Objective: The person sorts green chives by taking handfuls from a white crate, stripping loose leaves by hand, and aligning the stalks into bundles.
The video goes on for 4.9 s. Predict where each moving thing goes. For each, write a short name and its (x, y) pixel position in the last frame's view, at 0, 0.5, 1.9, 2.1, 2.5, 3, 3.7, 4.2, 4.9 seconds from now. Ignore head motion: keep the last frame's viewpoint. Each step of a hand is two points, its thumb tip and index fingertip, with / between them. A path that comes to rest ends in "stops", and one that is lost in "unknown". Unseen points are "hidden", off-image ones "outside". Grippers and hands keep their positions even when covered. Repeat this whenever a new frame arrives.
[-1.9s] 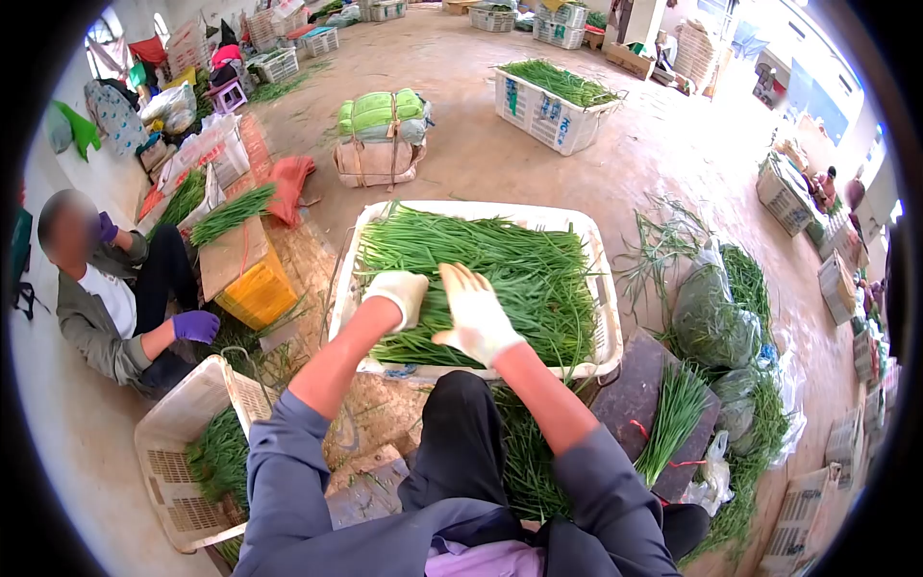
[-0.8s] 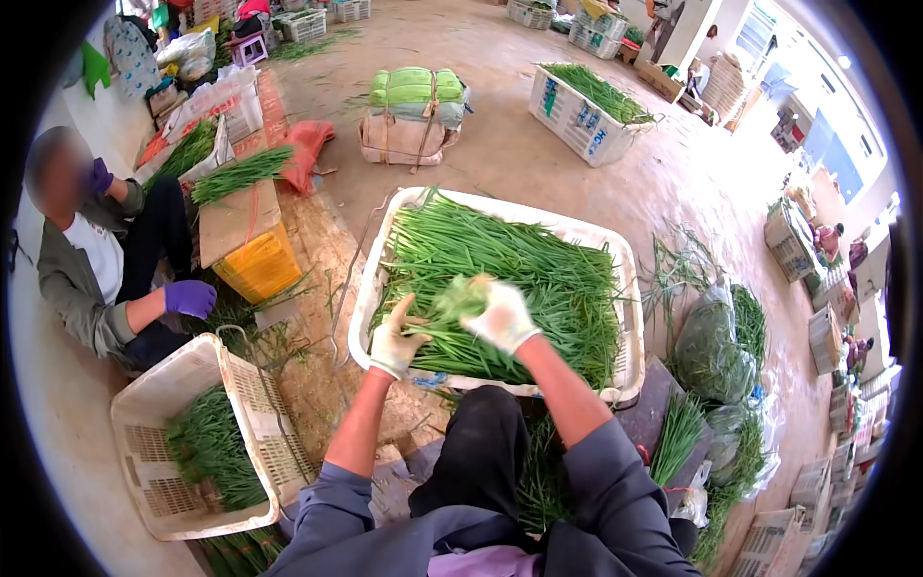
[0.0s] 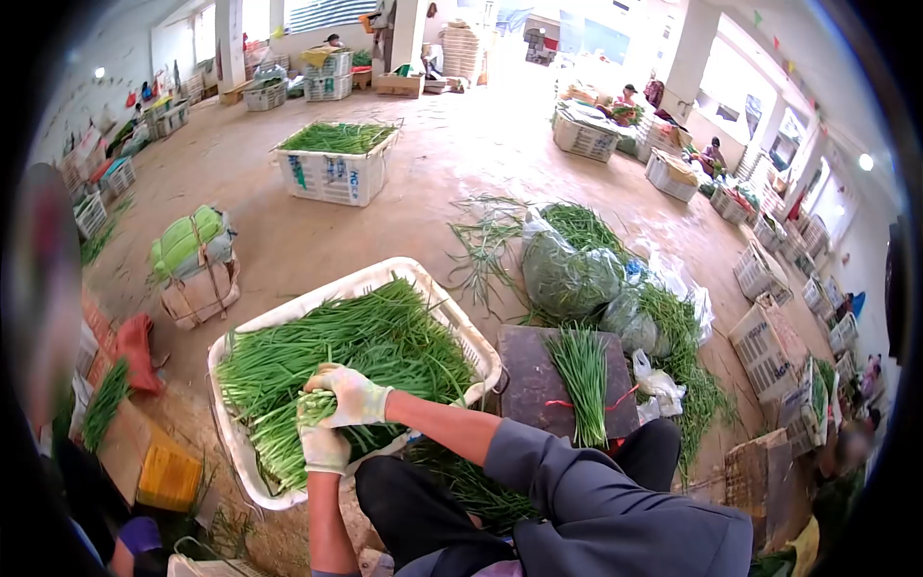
large bunch of green chives: (339, 397) (400, 295) (470, 361) (463, 372) (475, 384) (491, 391) (492, 393) (433, 403) (447, 404)
left hand: (337, 426)/(334, 402) (312, 429)/(295, 405) (491, 355)/(483, 332) (485, 360)/(477, 339) (476, 371)/(474, 342) (475, 386)/(499, 350) (487, 402)/(498, 360) (413, 395)/(413, 356) (431, 398)/(431, 356)
right hand: (324, 425)/(307, 392) (449, 256)/(459, 224) (578, 440)/(582, 413) (559, 465)/(556, 451) (565, 483)/(561, 481) (570, 463)/(561, 431) (540, 445)/(528, 427) (576, 478)/(571, 484) (553, 459)/(548, 444)

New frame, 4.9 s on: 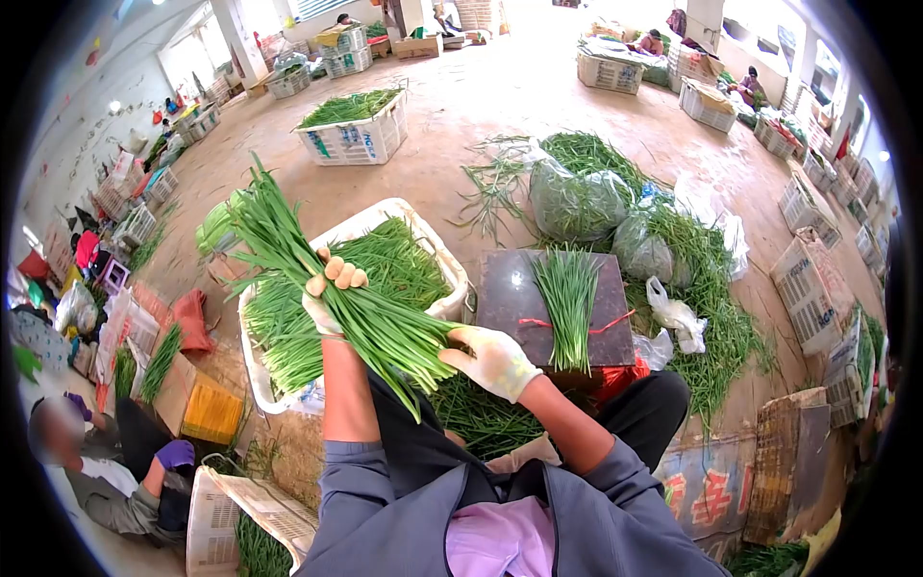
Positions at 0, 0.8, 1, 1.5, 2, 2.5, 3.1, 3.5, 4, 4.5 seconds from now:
large bunch of green chives: (336, 288) (320, 285) (316, 275) (336, 274) (340, 280) (359, 277) (360, 283) (353, 283) (358, 280) (369, 282)
left hand: (319, 281)/(321, 250) (304, 275)/(306, 248) (291, 260)/(290, 243) (307, 250)/(312, 243) (307, 259)/(314, 252) (327, 258)/(334, 249) (321, 266)/(329, 256) (304, 269)/(311, 262) (316, 265)/(325, 258) (326, 270)/(335, 261)
right hand: (446, 353)/(450, 340) (483, 372)/(484, 367) (520, 411)/(515, 396) (408, 358)/(416, 318) (475, 330)/(477, 325) (437, 286)/(438, 287) (464, 271)/(461, 269) (516, 423)/(496, 410) (471, 301)/(472, 292) (465, 296)/(472, 299)

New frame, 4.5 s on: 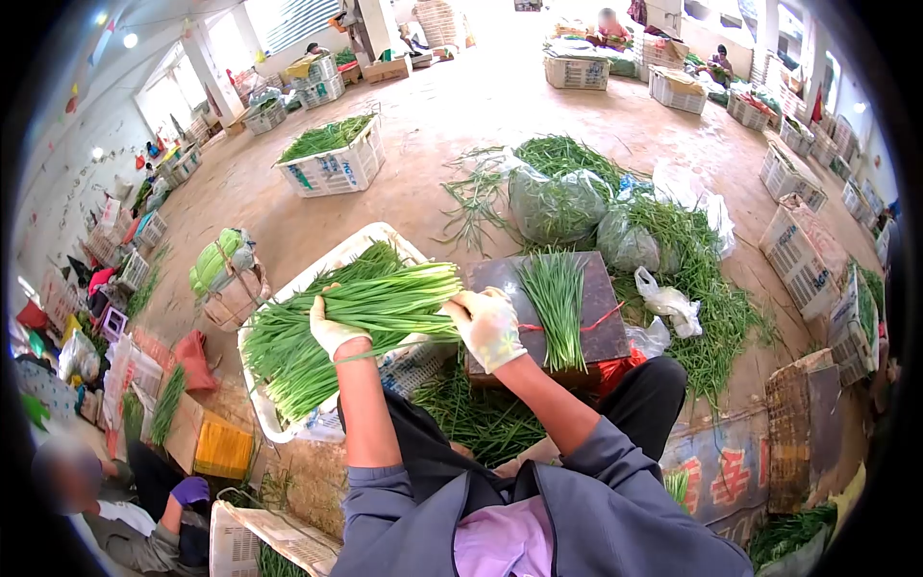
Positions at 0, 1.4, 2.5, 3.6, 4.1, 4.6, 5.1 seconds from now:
large bunch of green chives: (358, 306) (333, 319) (341, 317) (337, 323) (347, 320) (346, 321) (354, 322)
left hand: (316, 298)/(324, 289) (289, 318)/(295, 305) (299, 307)/(307, 296) (298, 306)/(305, 296) (313, 307)/(320, 298) (304, 312)/(312, 301) (311, 314)/(323, 301)
right hand: (448, 308)/(455, 311) (529, 269)/(528, 264) (442, 315)/(442, 307) (443, 403)/(434, 401) (421, 337)/(417, 336) (480, 411)/(474, 398) (452, 320)/(457, 310)

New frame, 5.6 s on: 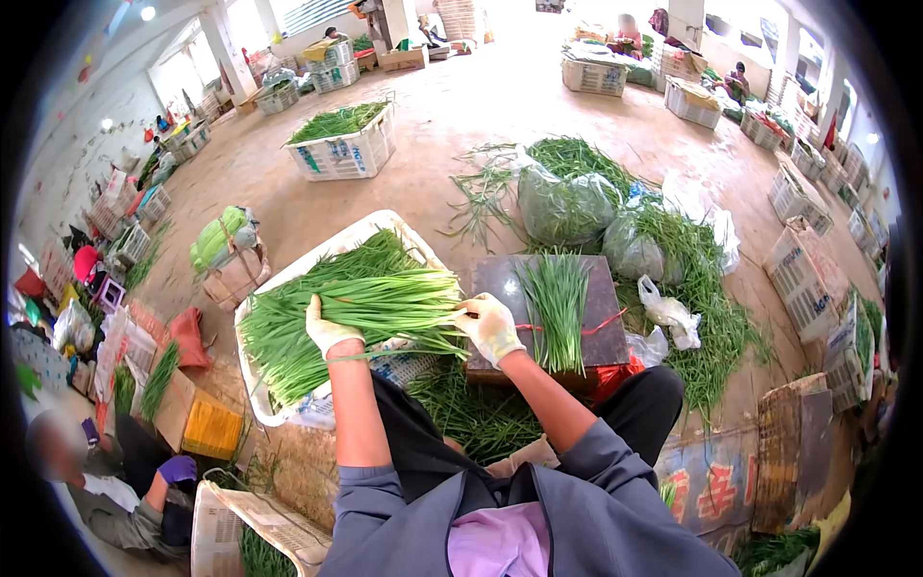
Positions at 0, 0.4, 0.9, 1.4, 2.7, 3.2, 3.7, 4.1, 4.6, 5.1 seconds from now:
large bunch of green chives: (355, 307) (348, 314) (351, 314) (357, 317) (349, 317) (311, 316) (332, 303) (334, 295) (329, 314) (314, 335)
left hand: (312, 298)/(323, 286) (306, 301)/(316, 285) (314, 298)/(322, 282) (323, 298)/(330, 282) (344, 302)/(353, 289) (340, 306)/(338, 297) (359, 309)/(353, 295) (362, 304)/(353, 289) (337, 311)/(345, 300) (310, 321)/(316, 312)
right hand: (455, 319)/(458, 310) (451, 331)/(449, 329) (445, 333)/(450, 323) (457, 334)/(451, 327) (462, 350)/(458, 343) (457, 354)/(458, 351) (434, 348)/(436, 347) (439, 346)/(441, 346) (439, 341)/(440, 342) (471, 387)/(471, 385)

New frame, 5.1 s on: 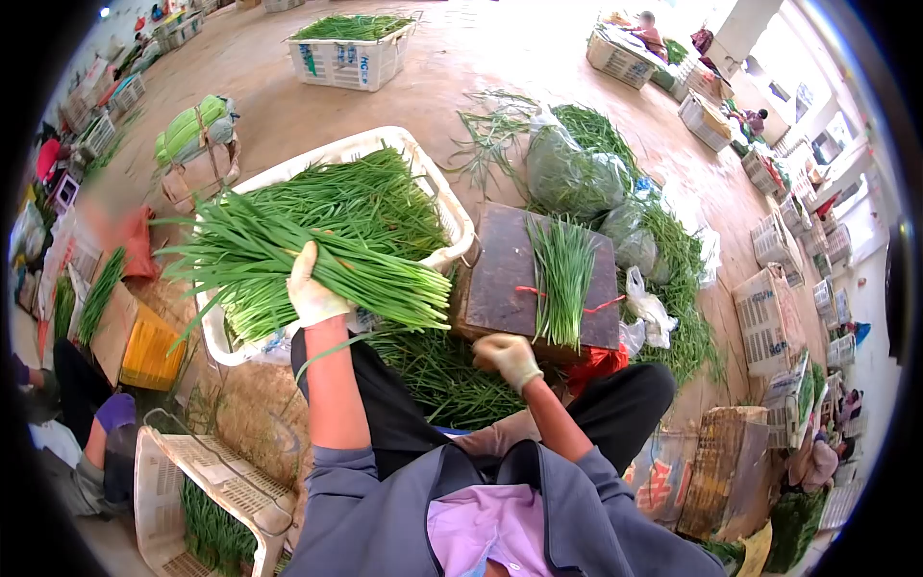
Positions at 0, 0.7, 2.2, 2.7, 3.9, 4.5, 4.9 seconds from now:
large bunch of green chives: (310, 263) (395, 252) (415, 269) stops
small tuft of chive leaves: hidden hidden hidden hidden hidden (472, 243) (475, 282)
left hand: (309, 244)/(316, 232) (411, 227)/(426, 220) (423, 317)/(442, 302) (441, 321)/(449, 310) (457, 326)/(453, 307) (461, 332)/(458, 313) (444, 325)/(450, 316)
right hand: (479, 349)/(476, 346) (471, 324)/(441, 312) (451, 292)/(445, 281) (456, 301)/(462, 265) (482, 276)/(481, 274) (453, 296)/(455, 289) (506, 348)/(495, 338)

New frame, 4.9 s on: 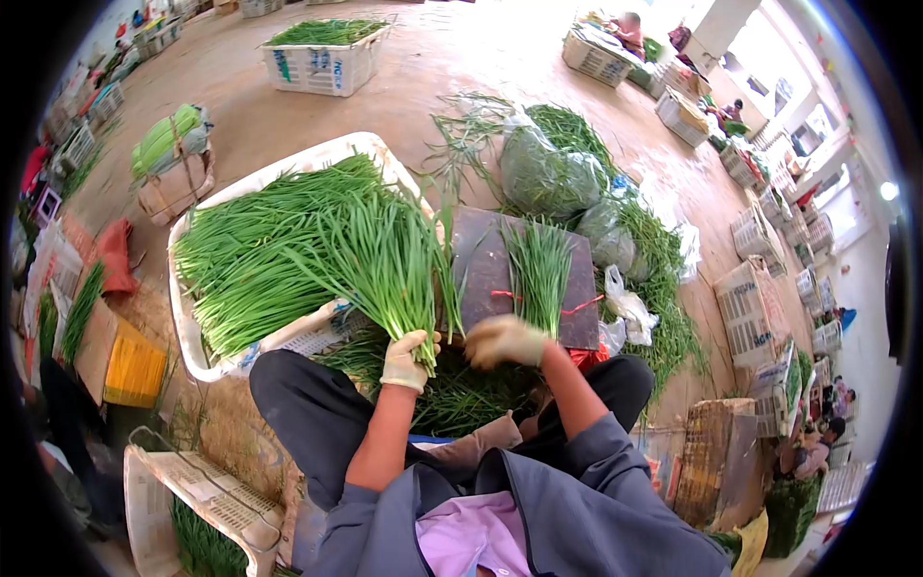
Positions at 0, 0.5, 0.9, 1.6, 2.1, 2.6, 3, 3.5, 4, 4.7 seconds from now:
small tuft of chive leaves: (448, 288) (447, 264) (543, 249) hidden hidden hidden hidden hidden hidden hidden
right hand: (482, 355)/(471, 345) (457, 322)/(460, 316) (546, 269)/(546, 272) (452, 306)/(452, 301) (426, 319)/(446, 296) (449, 305)/(441, 300) (430, 316)/(437, 307) (413, 288)/(410, 269) (404, 298)/(413, 293) (466, 267)/(459, 267)

